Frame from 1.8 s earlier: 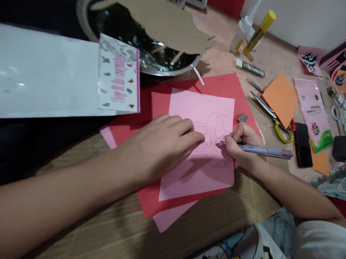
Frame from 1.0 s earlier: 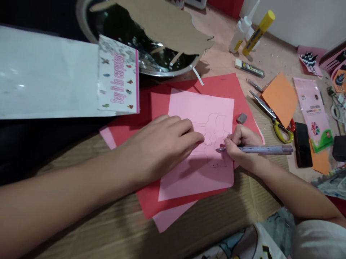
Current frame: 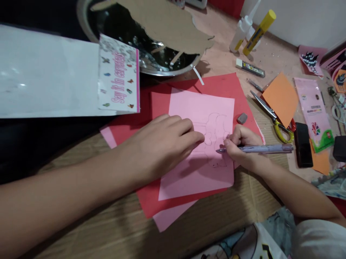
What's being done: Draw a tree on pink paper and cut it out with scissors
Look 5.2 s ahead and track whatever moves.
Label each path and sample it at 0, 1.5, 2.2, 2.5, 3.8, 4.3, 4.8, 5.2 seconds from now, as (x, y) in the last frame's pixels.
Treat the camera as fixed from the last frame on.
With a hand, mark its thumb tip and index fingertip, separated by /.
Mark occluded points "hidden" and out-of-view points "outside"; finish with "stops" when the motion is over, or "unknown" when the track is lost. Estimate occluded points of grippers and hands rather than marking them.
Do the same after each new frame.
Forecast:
pink paper with pencil sketch: (198, 144) (199, 143) (206, 158) (210, 164) (202, 162) stops
purple mechanical pencil: (255, 149) (256, 144) (272, 138) (293, 158) (266, 132) (254, 125) (243, 163) (243, 162)
small gray eraser: (242, 118) (242, 118) (242, 118) (242, 118) (241, 116) (242, 115) (220, 149) (220, 147)
smaller red paper sheet: (187, 153) (187, 153) (203, 169) (214, 186) hidden hidden hidden hidden
left hand: (196, 140)/(197, 142) (199, 135)/(200, 133) (195, 121)/(189, 115) (165, 148)/(161, 129) unknown
right hand: (221, 142)/(235, 146) (223, 139)/(239, 144) (243, 130)/(246, 135) (262, 141)/(248, 143) (248, 122)/(242, 116) (237, 117)/(237, 112) (217, 150)/(223, 156) (219, 155)/(221, 155)

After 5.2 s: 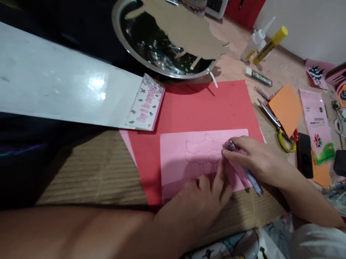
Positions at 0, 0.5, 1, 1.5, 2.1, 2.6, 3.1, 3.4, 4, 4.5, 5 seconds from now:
purple mechanical pencil: (246, 167) (241, 166) (239, 166) (237, 165) (246, 167) (252, 156) (250, 159) (284, 149) (268, 154) (277, 162) (274, 166)
small gray eraser: (224, 151) (222, 150) (218, 150) (216, 149) (225, 148) (232, 138) (232, 142) (250, 119) stops
left hand: (216, 194)/(224, 178) (213, 190)/(215, 187) (217, 193)/(226, 174) (217, 190)/(222, 178) (214, 192)/(222, 179) (211, 188)/(220, 177) (209, 188)/(220, 177) (210, 189)/(222, 176) (191, 125)/(188, 127) (200, 127)/(189, 124) unknown
right hand: (224, 159)/(225, 159) (227, 157)/(224, 158) (219, 156)/(218, 154) (223, 157)/(216, 158) (232, 158)/(225, 158) (237, 142)/(237, 143) (235, 143)/(234, 145) (261, 135)/(251, 125) (244, 141)/(240, 140) (255, 148)/(248, 146) (252, 155)/(246, 146)

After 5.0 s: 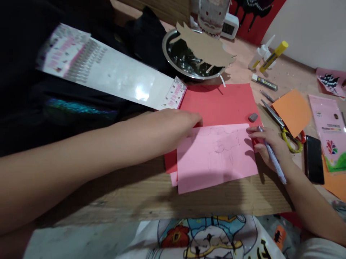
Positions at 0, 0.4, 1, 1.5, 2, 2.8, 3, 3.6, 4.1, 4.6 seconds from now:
pink paper with pencil sketch: (216, 155) (203, 141) (205, 132) stops
purple mechanical pencil: (272, 155) (289, 165) (254, 145) stops
right hand: (252, 145)/(247, 139) (272, 156)/(243, 153) (226, 143)/(239, 147) (226, 146)/(240, 149) (226, 146)/(239, 149) (225, 145)/(239, 149) stops

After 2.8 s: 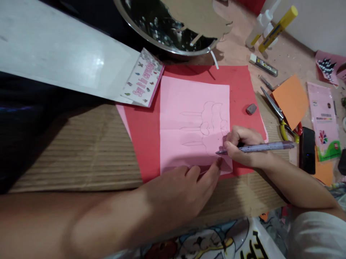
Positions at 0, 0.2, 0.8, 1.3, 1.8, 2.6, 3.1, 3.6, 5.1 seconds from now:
pink paper with pencil sketch: (195, 128) (195, 128) (195, 128) (195, 128) (195, 128) (195, 128) (195, 128) (195, 128) (205, 142)
left hand: (200, 183)/(218, 173) (200, 183)/(218, 173) (201, 184)/(219, 172) (202, 183)/(219, 171) (202, 184)/(219, 171) (200, 183)/(219, 172) (199, 183)/(219, 172) (194, 179)/(220, 171) (198, 100)/(195, 90)

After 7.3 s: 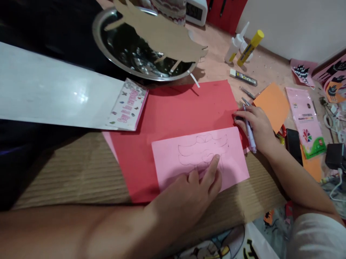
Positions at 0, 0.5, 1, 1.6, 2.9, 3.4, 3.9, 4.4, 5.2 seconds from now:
purple mechanical pencil: (249, 129) (235, 162) (238, 155) (266, 152) (234, 164) (236, 165) (234, 164) (243, 162) (259, 150)
small gray eraser: (237, 117) (214, 149) (220, 141) (233, 122) (218, 148) (218, 148) (216, 149) (224, 144) (241, 106)
right hand: (235, 120)/(233, 115) (222, 155)/(213, 153) (227, 144)/(220, 144) (244, 138)/(231, 138) (226, 152)/(218, 151) (228, 153)/(219, 150) (225, 153)/(216, 150) (229, 148)/(222, 144) (228, 140)/(239, 146)

